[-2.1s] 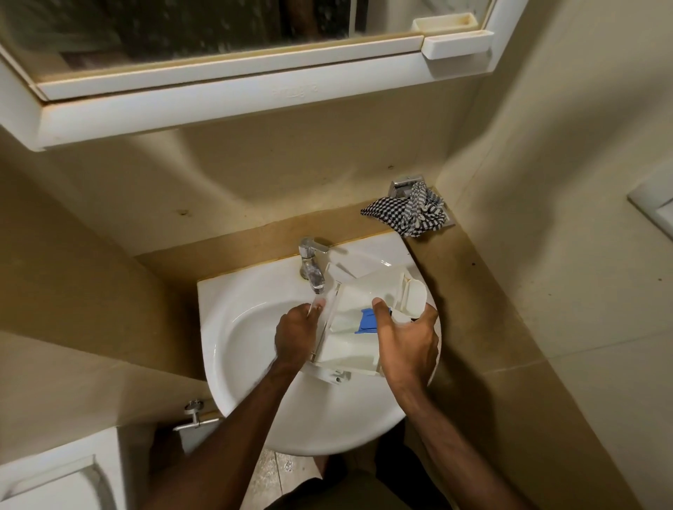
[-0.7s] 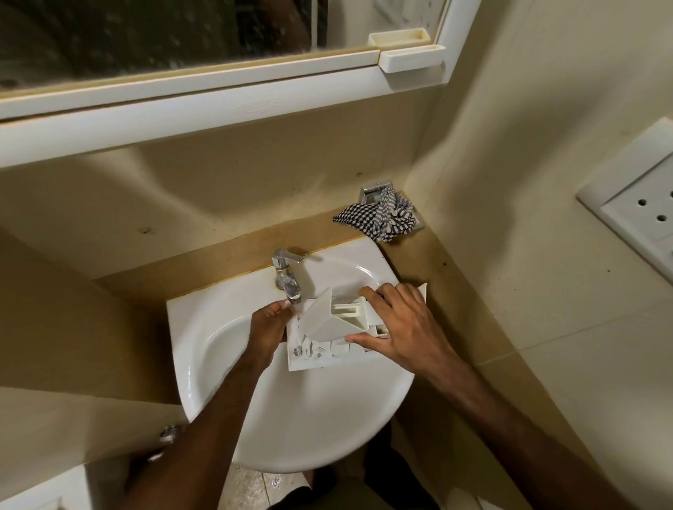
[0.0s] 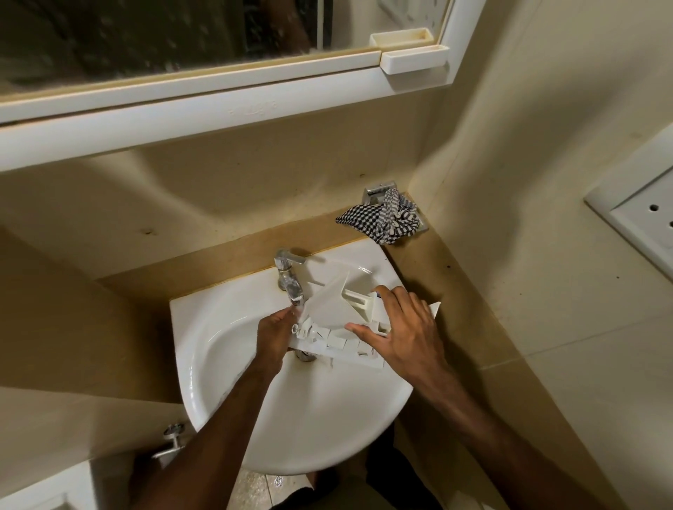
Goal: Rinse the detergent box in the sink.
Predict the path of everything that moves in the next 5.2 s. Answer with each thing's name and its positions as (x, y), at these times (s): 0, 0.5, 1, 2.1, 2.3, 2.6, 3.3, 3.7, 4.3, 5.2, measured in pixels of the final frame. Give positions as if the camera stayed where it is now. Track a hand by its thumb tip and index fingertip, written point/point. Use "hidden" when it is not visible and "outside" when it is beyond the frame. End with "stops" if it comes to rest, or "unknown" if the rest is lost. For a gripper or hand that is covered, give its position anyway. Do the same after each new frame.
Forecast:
white detergent drawer with blue insert: (342, 321) (342, 324) (343, 335) (346, 326) (342, 327) (340, 363) (302, 355) (290, 339) (299, 336) (307, 338)
left hand: (298, 306)/(305, 315) (291, 316)/(299, 316) (294, 318)/(305, 323) (300, 350)/(309, 347) (290, 351)/(298, 351) (282, 350)/(294, 360) (271, 364)/(268, 352) (281, 354)/(250, 335) (285, 356)/(257, 331) (286, 358)/(262, 334)
right hand: (351, 321)/(381, 293) (349, 314)/(378, 291) (339, 312)/(361, 304) (367, 300)/(382, 306) (370, 306)/(382, 312) (377, 333)/(380, 338) (332, 305)/(334, 322) (319, 298)/(325, 279) (309, 346)/(321, 309) (331, 364)/(337, 325)

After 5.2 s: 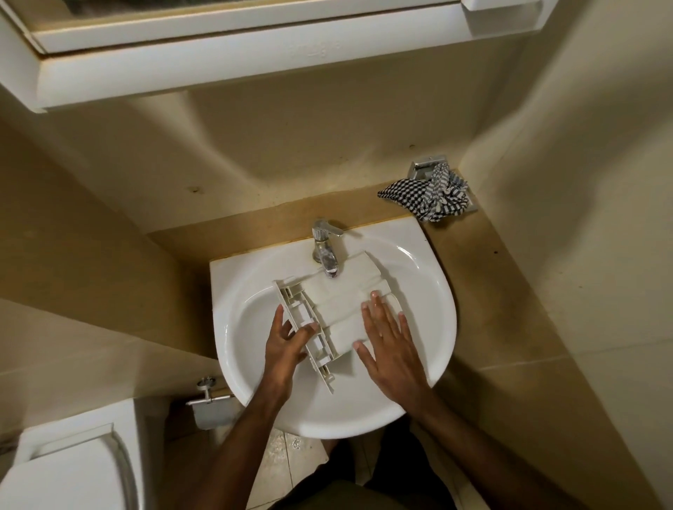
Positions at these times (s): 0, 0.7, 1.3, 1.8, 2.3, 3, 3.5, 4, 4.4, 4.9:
white detergent drawer with blue insert: (339, 310) (333, 318) (345, 335) (386, 312) (405, 281) (336, 267) (346, 243) (352, 242) (344, 288) (343, 311)
left hand: (317, 327)/(295, 302) (306, 331)/(294, 313) (318, 320)/(305, 331) (322, 244)/(349, 219) (312, 262)/(329, 253) (322, 293)/(307, 261) (321, 295)/(301, 272) (315, 295)/(300, 276) (338, 318)/(320, 292) (335, 332)/(319, 306)
right hand: (361, 339)/(370, 302) (360, 346)/(376, 316) (318, 370)/(334, 331) (429, 301)/(416, 299) (477, 248)/(458, 256) (442, 191)/(393, 217) (406, 283)/(403, 296) (415, 283)/(413, 296) (397, 302)/(395, 318) (392, 311)/(391, 320)

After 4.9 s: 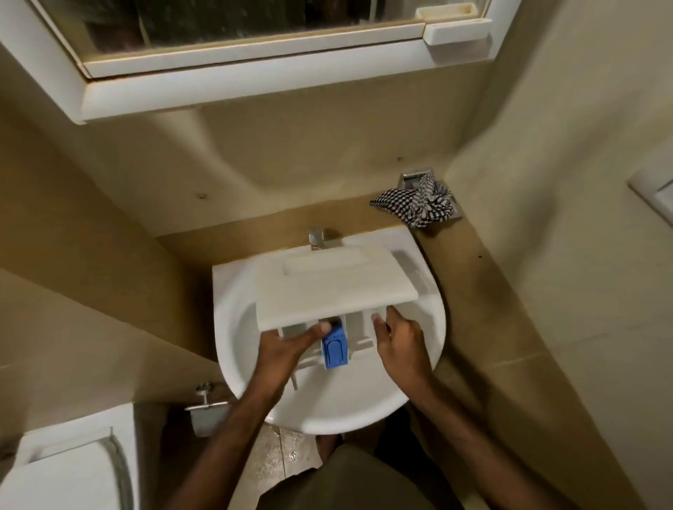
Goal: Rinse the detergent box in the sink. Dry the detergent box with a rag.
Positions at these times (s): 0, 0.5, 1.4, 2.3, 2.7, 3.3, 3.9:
white detergent drawer with blue insert: (334, 307) (331, 310) (322, 289) (321, 282) (340, 277) (320, 282) (365, 274)
black and white checkered rag: (420, 203) (420, 203) (401, 203) (410, 166) (291, 281) (310, 228) (272, 260)
left hand: (326, 325)/(312, 302) (325, 326)/(310, 310) (299, 317)/(289, 295) (303, 311)/(290, 289) (311, 309)/(294, 290) (311, 300)/(302, 286) (318, 304)/(310, 267)
right hand: (380, 307)/(380, 316) (375, 309)/(375, 304) (403, 232)/(409, 202) (428, 179)/(433, 164) (289, 308)/(301, 285) (325, 254)/(328, 245) (257, 286)/(258, 267)

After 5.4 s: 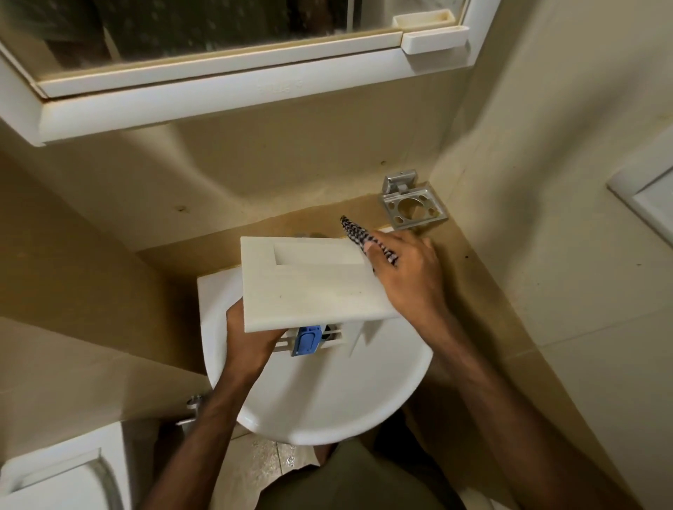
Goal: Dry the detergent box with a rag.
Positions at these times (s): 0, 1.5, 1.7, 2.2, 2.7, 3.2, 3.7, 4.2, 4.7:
white detergent drawer with blue insert: (319, 294) (320, 314) (311, 306) (293, 296) (298, 299) (304, 305) (299, 297) (299, 301) (300, 304)
black and white checkered rag: (368, 240) (408, 271) (403, 281) (378, 344) (323, 254) (324, 264) (321, 256) (326, 282) (330, 272)
left hand: (293, 316)/(284, 296) (305, 291)/(294, 286) (283, 272)/(295, 281) (248, 252)/(249, 267) (256, 256)/(254, 269) (270, 254)/(263, 275) (262, 246)/(260, 258) (261, 253)/(262, 269) (263, 259)/(265, 274)
right hand: (370, 241)/(372, 226) (397, 239)/(396, 240) (417, 251)/(418, 243) (359, 305)/(362, 316) (325, 269)/(327, 249) (338, 308)/(329, 281) (332, 279)/(328, 262) (340, 276)/(334, 262) (354, 267)/(348, 248)

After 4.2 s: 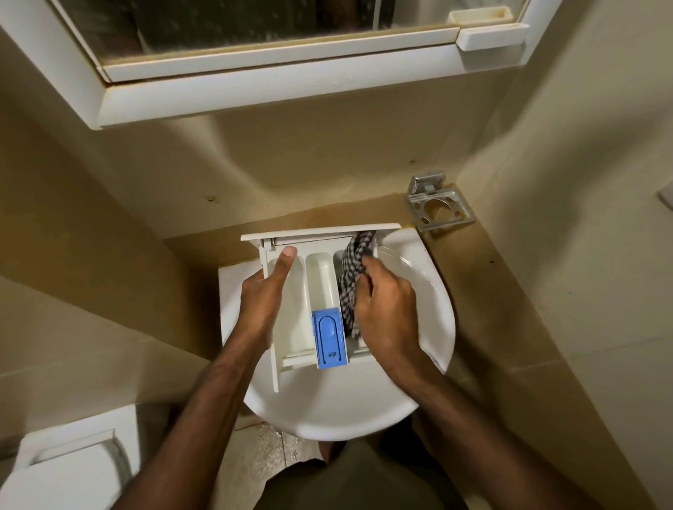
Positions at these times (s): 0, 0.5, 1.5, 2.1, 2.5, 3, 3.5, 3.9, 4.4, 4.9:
white detergent drawer with blue insert: (324, 297) (324, 300) (328, 307) (341, 312) (338, 303) (339, 301) (342, 318) (344, 320) (340, 317) (348, 312)
black and white checkered rag: (353, 279) (362, 269) (329, 293) (337, 312) (332, 301) (342, 288) (336, 296) (338, 310) (333, 298) (353, 282)
left hand: (290, 247)/(288, 262) (292, 253)/(290, 268) (305, 254)/(300, 287) (317, 253)/(318, 288) (311, 249)/(315, 280) (308, 245)/(305, 281) (315, 262)/(315, 292) (314, 264)/(318, 293) (307, 262)/(319, 282) (307, 260)/(338, 270)
right hand: (368, 274)/(362, 259) (386, 266)/(382, 246) (329, 285)/(333, 280) (345, 296)/(348, 305) (344, 290)/(339, 276) (319, 327)/(334, 270) (334, 299)/(337, 295) (341, 313)/(334, 304) (346, 299)/(333, 280) (363, 286)/(352, 265)

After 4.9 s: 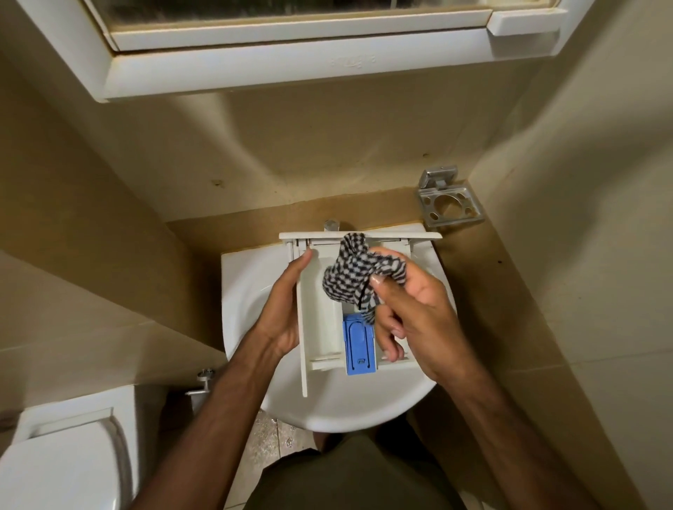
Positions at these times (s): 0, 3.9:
white detergent drawer with blue insert: (352, 305) (365, 315)
black and white checkered rag: (360, 276) (447, 306)
left hand: (313, 250)/(344, 262) (320, 257)/(322, 276)
right hand: (370, 280)/(359, 258) (409, 317)/(426, 292)

